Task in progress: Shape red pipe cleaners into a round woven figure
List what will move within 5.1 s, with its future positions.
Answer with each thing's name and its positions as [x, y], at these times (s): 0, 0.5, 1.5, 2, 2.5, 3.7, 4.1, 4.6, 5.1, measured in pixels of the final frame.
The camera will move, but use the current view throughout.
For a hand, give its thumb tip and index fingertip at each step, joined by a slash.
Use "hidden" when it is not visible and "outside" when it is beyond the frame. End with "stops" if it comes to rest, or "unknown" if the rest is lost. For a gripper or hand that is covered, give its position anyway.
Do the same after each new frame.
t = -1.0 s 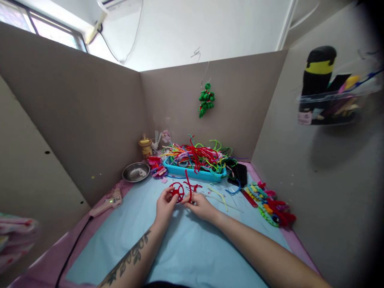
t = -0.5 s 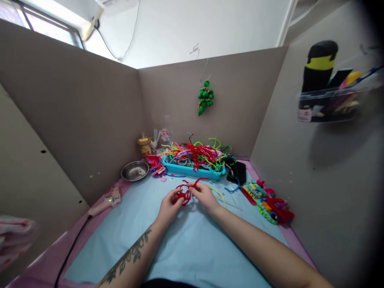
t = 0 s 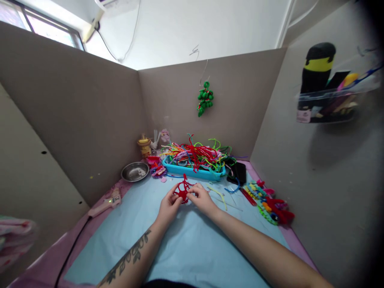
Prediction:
left hand: [183, 197]/[179, 184] [185, 199]/[180, 185] [174, 194]/[172, 186] [183, 198]/[178, 186] [183, 199]/[183, 192] [180, 195]/[175, 187] [184, 198]/[178, 187] [184, 200]/[183, 190] [178, 193]/[176, 186]
right hand: [187, 194]/[187, 195] [188, 196]/[189, 199] [189, 188]/[193, 195] [187, 192]/[188, 196] [186, 194]/[185, 196] [185, 198]/[184, 197] [185, 195]/[188, 198] [186, 194]/[188, 198] [195, 185]/[196, 183]

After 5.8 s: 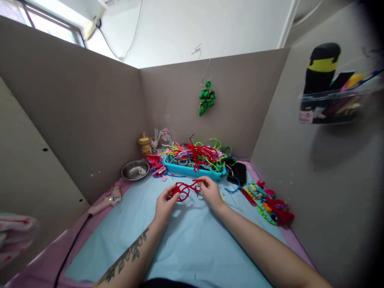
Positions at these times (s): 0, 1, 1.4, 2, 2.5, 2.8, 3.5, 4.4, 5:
left hand: [179, 193]/[177, 186] [183, 198]/[183, 191] [181, 196]/[180, 189] [180, 196]/[180, 189] [175, 192]/[173, 185] [178, 193]/[174, 185] [183, 198]/[181, 187] [183, 197]/[182, 188] [180, 194]/[177, 186]
right hand: [200, 182]/[197, 181] [188, 194]/[192, 200] [183, 200]/[181, 199] [184, 203]/[185, 194] [182, 220]/[178, 219] [187, 195]/[185, 197] [189, 194]/[185, 195] [186, 196]/[183, 195] [191, 189]/[185, 193]

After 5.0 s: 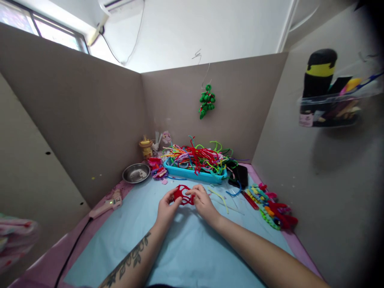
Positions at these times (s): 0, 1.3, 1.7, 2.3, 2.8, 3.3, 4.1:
left hand: [181, 197]/[178, 189] [182, 198]/[180, 190] [184, 201]/[183, 193] [179, 197]/[178, 190] [182, 199]/[181, 196] [182, 198]/[182, 204] [183, 201]/[182, 208]
right hand: [192, 192]/[186, 196] [187, 201]/[186, 197] [188, 197]/[189, 200] stops

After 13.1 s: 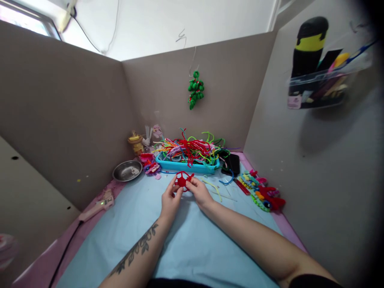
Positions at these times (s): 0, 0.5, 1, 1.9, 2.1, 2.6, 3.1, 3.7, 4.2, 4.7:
left hand: [183, 188]/[177, 177] [181, 186]/[180, 181] [175, 183]/[173, 178] [177, 185]/[176, 179] [178, 185]/[177, 180] [178, 185]/[177, 180] [178, 186]/[176, 180] [180, 186]/[178, 181] [179, 186]/[178, 180] [182, 188]/[182, 183]
right hand: [187, 182]/[188, 187] [188, 181]/[190, 186] [193, 183]/[190, 181] [189, 177]/[192, 177] [188, 179]/[190, 181] [183, 188]/[182, 188] [181, 196]/[178, 193] [178, 207]/[176, 209] [186, 191]/[181, 191] [187, 185]/[184, 185]

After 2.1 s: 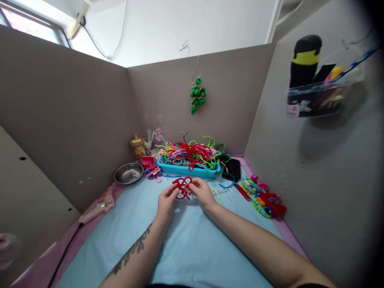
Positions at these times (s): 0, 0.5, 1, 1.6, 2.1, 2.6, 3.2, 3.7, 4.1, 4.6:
left hand: [179, 189]/[178, 184] [179, 189]/[178, 184] [179, 189]/[177, 184] [181, 190]/[179, 185] [180, 189]/[179, 184] [183, 192]/[183, 187] [181, 190]/[182, 186] [183, 191]/[183, 187] [183, 192]/[184, 188] [184, 193]/[186, 190]
right hand: [189, 183]/[191, 185] [184, 192]/[183, 192] [182, 200]/[178, 197] [178, 211]/[177, 213] [187, 196]/[182, 195] [188, 189]/[185, 189] [186, 191]/[183, 191] [188, 189]/[185, 191] [185, 191]/[186, 196] [185, 190]/[189, 196]

